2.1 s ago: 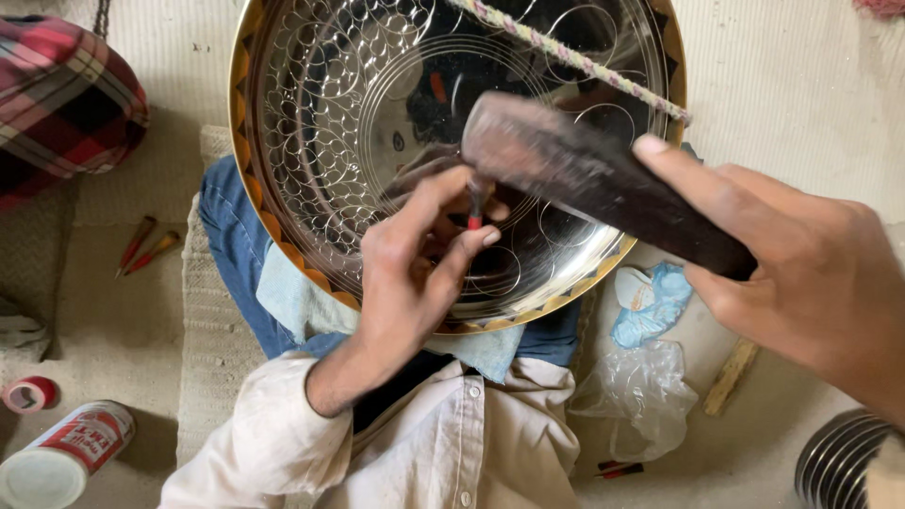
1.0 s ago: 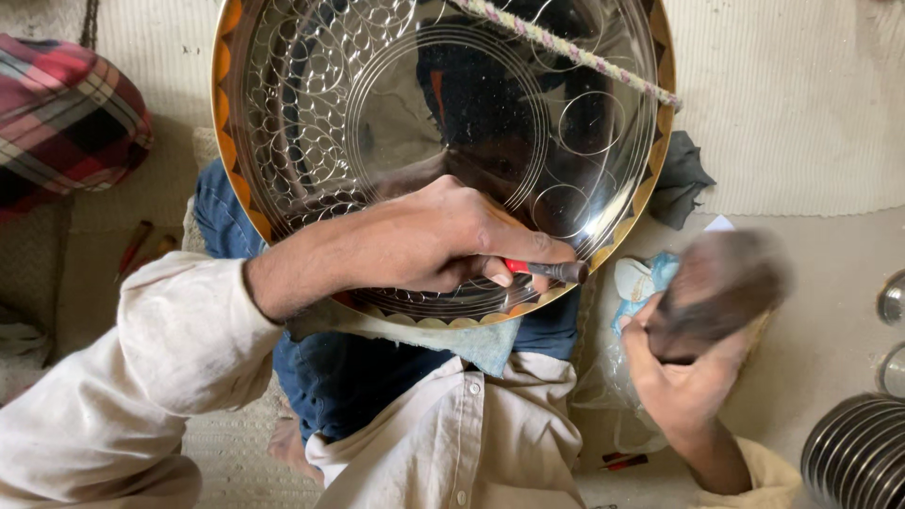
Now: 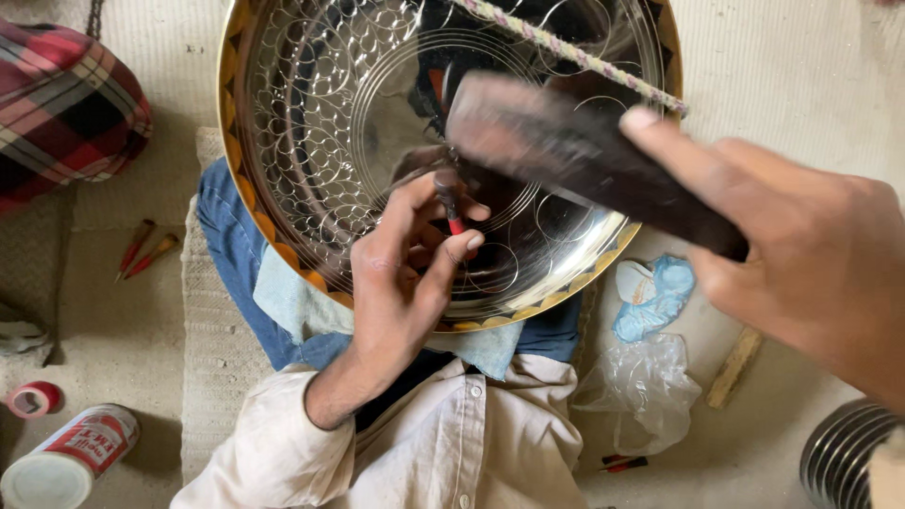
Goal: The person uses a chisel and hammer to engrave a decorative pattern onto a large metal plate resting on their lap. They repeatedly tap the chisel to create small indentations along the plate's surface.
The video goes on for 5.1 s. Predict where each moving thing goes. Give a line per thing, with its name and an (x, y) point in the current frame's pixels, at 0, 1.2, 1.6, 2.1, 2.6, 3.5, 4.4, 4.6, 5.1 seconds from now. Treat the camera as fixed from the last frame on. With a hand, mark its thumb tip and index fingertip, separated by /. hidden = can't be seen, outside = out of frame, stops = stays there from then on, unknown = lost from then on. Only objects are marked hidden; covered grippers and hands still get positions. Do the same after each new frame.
small chisel with red grip: (452, 216) (542, 292) (514, 249) (457, 234) (468, 232) (538, 280) (483, 244) (459, 241) (499, 248)
dark wooden mallet stick: (594, 163) (636, 317) (633, 240) (599, 137) (648, 130) (692, 310) (604, 229) (589, 211) (633, 212)
left hand: (471, 236)/(449, 176) (482, 290)/(593, 279) (472, 260)/(548, 215) (469, 253)/(461, 194) (480, 247)/(471, 192) (473, 285)/(569, 256) (476, 268)/(497, 206) (467, 263)/(469, 203) (493, 274)/(516, 214)
right hand: (695, 237)/(642, 118) (616, 351)/(677, 317) (670, 309)/(697, 232) (685, 225)/(663, 92) (719, 230)/(709, 131) (646, 356)/(693, 310) (688, 294)/(651, 207) (690, 265)/(623, 165) (703, 279)/(687, 184)

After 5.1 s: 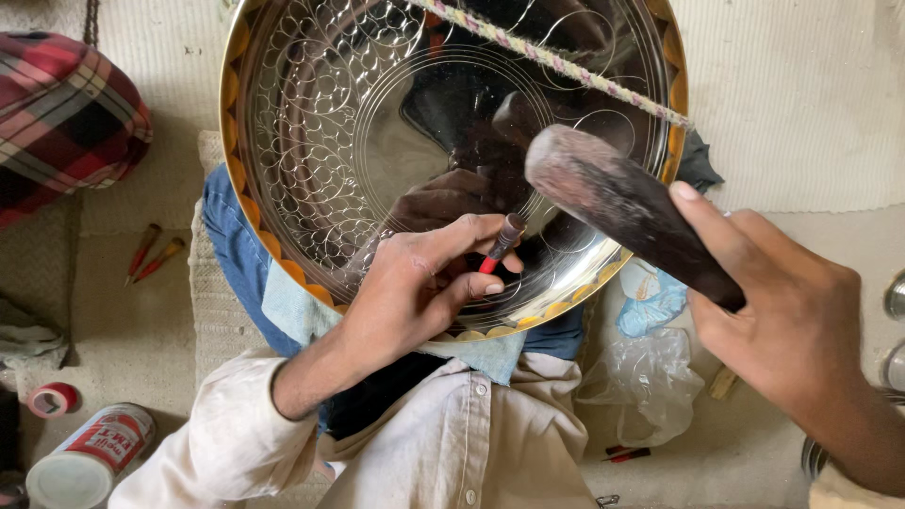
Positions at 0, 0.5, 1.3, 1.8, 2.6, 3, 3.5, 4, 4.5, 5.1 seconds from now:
small chisel with red grip: (495, 254) (532, 288) (531, 323) (501, 263) (487, 255) (510, 271) (489, 259) (479, 255) (484, 260) (281, 295)
dark wooden mallet stick: (632, 215) (637, 299) (696, 351) (633, 256) (642, 199) (805, 257) (666, 281) (649, 223) (608, 232) (775, 361)
left hand: (489, 281)/(511, 220) (470, 298)/(568, 267) (480, 319)/(574, 325) (483, 287)/(526, 229) (487, 281)/(496, 216) (489, 287)/(552, 228) (484, 286)/(512, 218) (470, 281)/(492, 217) (474, 281)/(507, 214) (308, 312)/(286, 267)
right hand: (703, 282)/(687, 189) (652, 362)/(688, 296) (619, 368)/(684, 341) (685, 324)/(683, 233) (661, 294)/(687, 166) (688, 332)/(754, 281) (654, 339)/(707, 274) (668, 310)/(693, 201) (661, 317)/(651, 212) (650, 328)/(769, 304)

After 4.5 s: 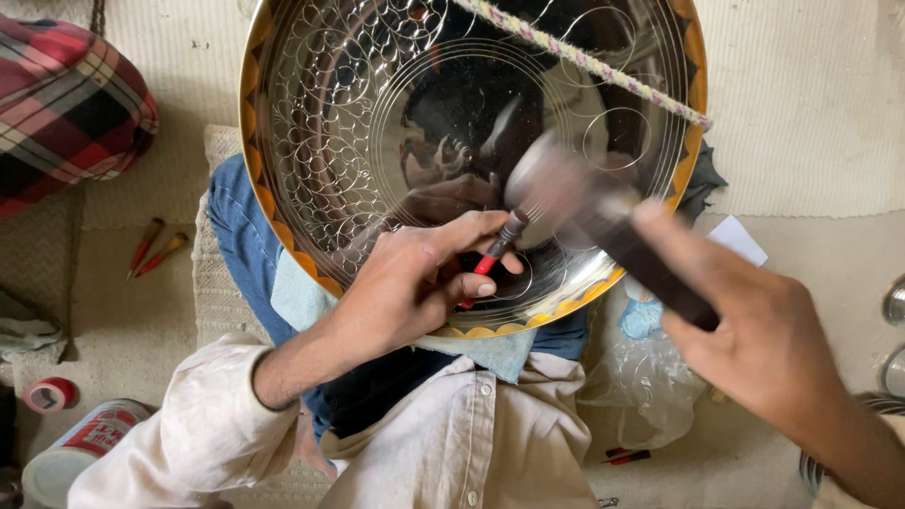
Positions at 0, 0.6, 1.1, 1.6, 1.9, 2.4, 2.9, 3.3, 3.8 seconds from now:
large engraved metal plate with gold rim: (472, 127) (472, 127) (472, 127) (460, 149) (460, 143) (472, 146) (480, 143) (485, 146) (488, 147)
small chisel with red grip: (492, 256) (288, 287) (332, 310) (407, 270) (407, 259) (396, 221) (404, 202) (414, 187) (483, 243)
dark wooden mallet stick: (615, 230) (778, 361) (742, 295) (793, 200) (736, 200) (726, 222) (693, 270) (680, 279) (708, 307)
left hand: (481, 278)/(516, 210) (316, 306)/(294, 259) (355, 328)/(332, 285) (434, 274)/(423, 250) (410, 245)/(415, 231) (404, 231)/(403, 204) (390, 205)/(392, 179) (404, 203)/(407, 166) (482, 269)/(512, 205)
right hand: (667, 315)/(660, 210) (653, 328)/(772, 304) (612, 314)/(664, 270) (643, 255)/(696, 222) (611, 253)/(648, 242) (607, 273)/(651, 246) (568, 298)/(600, 283) (560, 306)/(591, 289) (604, 318)/(632, 309)

